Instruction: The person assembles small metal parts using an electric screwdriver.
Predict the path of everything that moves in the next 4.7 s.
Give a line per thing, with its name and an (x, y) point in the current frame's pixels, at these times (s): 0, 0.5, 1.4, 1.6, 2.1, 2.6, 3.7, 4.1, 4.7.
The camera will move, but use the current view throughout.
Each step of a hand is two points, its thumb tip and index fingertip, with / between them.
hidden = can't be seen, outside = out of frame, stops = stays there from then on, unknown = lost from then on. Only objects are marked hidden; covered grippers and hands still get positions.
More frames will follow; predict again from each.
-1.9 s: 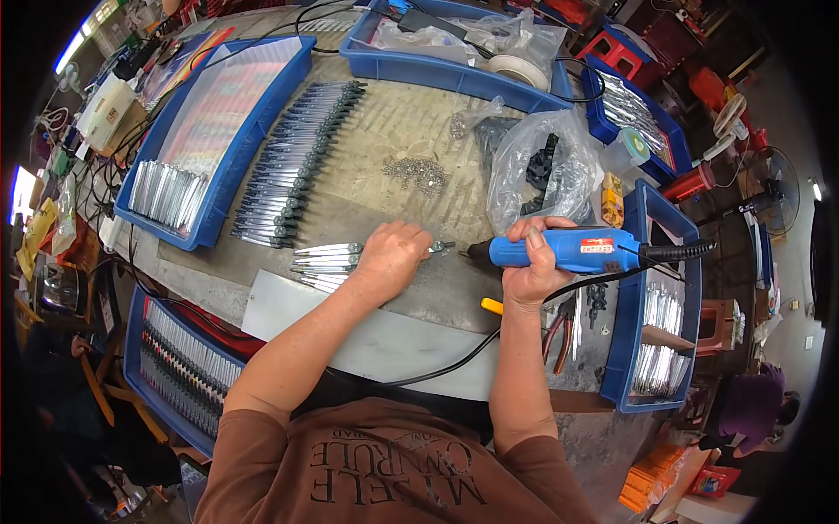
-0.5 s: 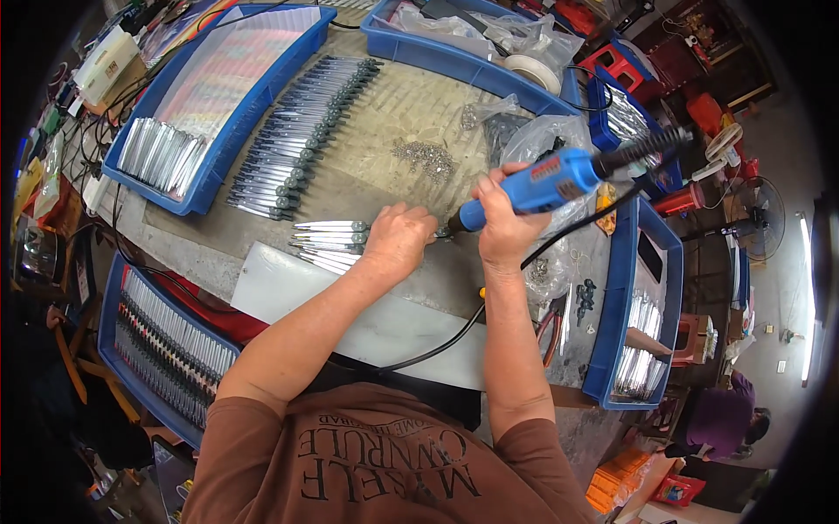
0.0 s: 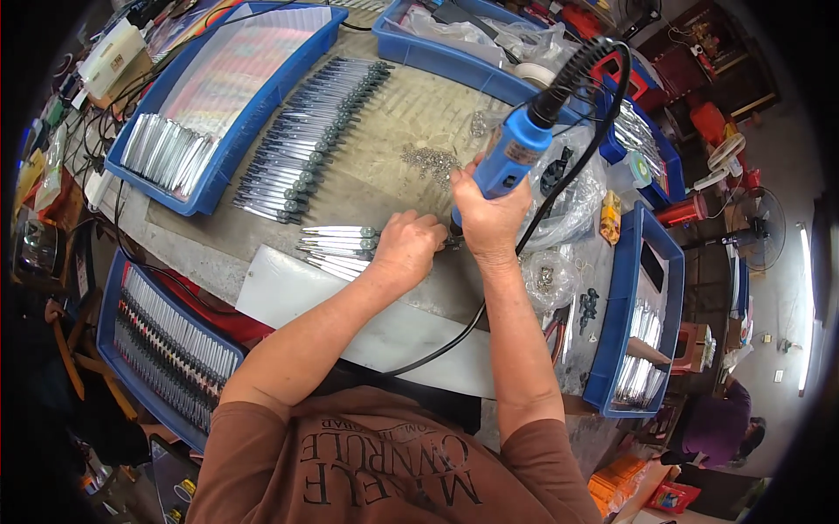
blue electric screwdriver: (506, 160) (586, 265) (581, 254) (579, 253) (579, 252) (583, 253) stops
silver drawing compass with dark head: (439, 242) (446, 244) (286, 220) (277, 216) (283, 216) (285, 215) (266, 214) stops
left hand: (434, 243)/(436, 244) (436, 247)/(442, 241) (297, 232)/(295, 222) (272, 217)/(270, 202) (277, 213)/(277, 199) (282, 217)/(282, 205) (411, 244)/(420, 238) (424, 247)/(427, 237) (430, 254)/(433, 244)
right hand: (459, 173)/(481, 158) (571, 243)/(589, 227) (571, 236)/(582, 221) (570, 234)/(582, 219) (569, 233)/(580, 218) (572, 234)/(579, 222) stops

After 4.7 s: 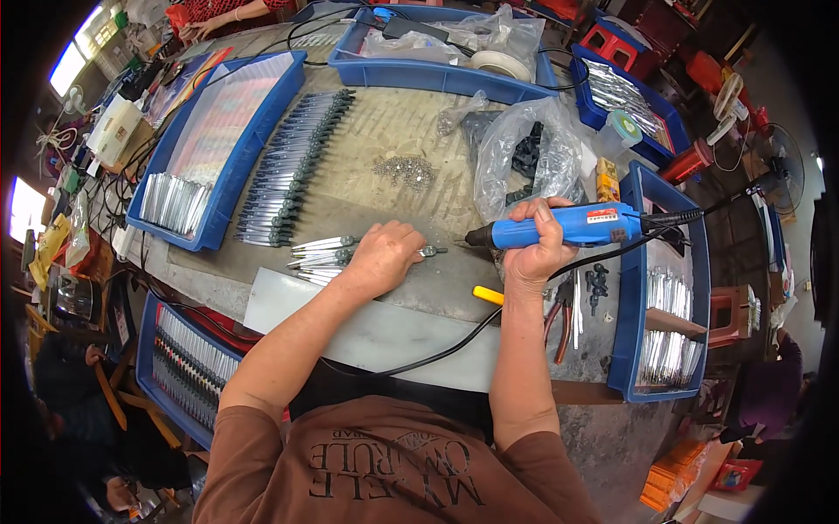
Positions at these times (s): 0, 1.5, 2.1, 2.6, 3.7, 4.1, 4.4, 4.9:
blue electric screwdriver: (566, 227) (534, 225) (491, 189) (483, 191) (541, 246) (543, 248) (535, 247) (522, 240)
silver drawing compass with dark head: (418, 252) hidden (424, 254) (428, 252) (432, 274) stops
right hand: (542, 209)/(549, 198) (496, 215)/(519, 189) (436, 199)/(462, 172) (430, 203)/(451, 177) (495, 230)/(526, 203) (500, 233)/(528, 208) (490, 234)/(521, 206) (475, 229)/(506, 206)

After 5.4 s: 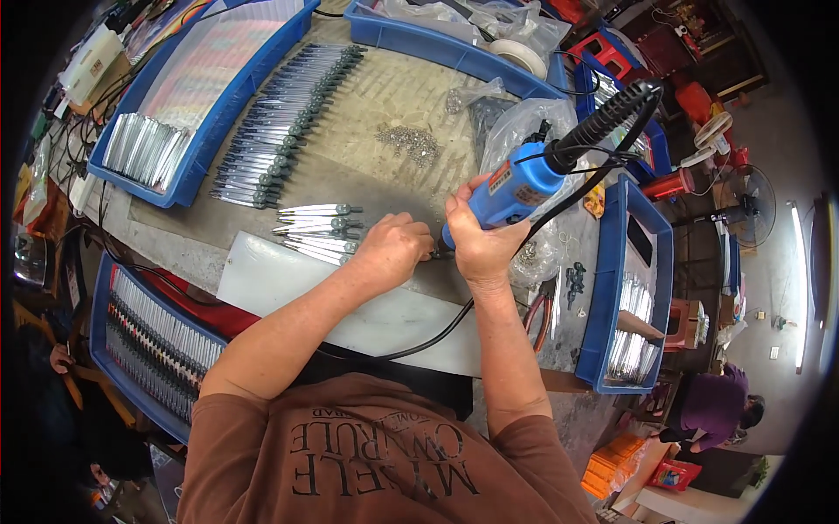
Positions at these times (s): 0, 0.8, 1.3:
blue electric screwdriver: (505, 194) (574, 245) (561, 225)
silver drawing compass with dark head: (427, 254) (433, 261) (267, 295)
left hand: (426, 253)/(424, 252) (418, 262)/(420, 256) (269, 301)/(265, 288)
right hand: (454, 196)/(475, 182) (562, 224)/(574, 212) (549, 206)/(556, 196)

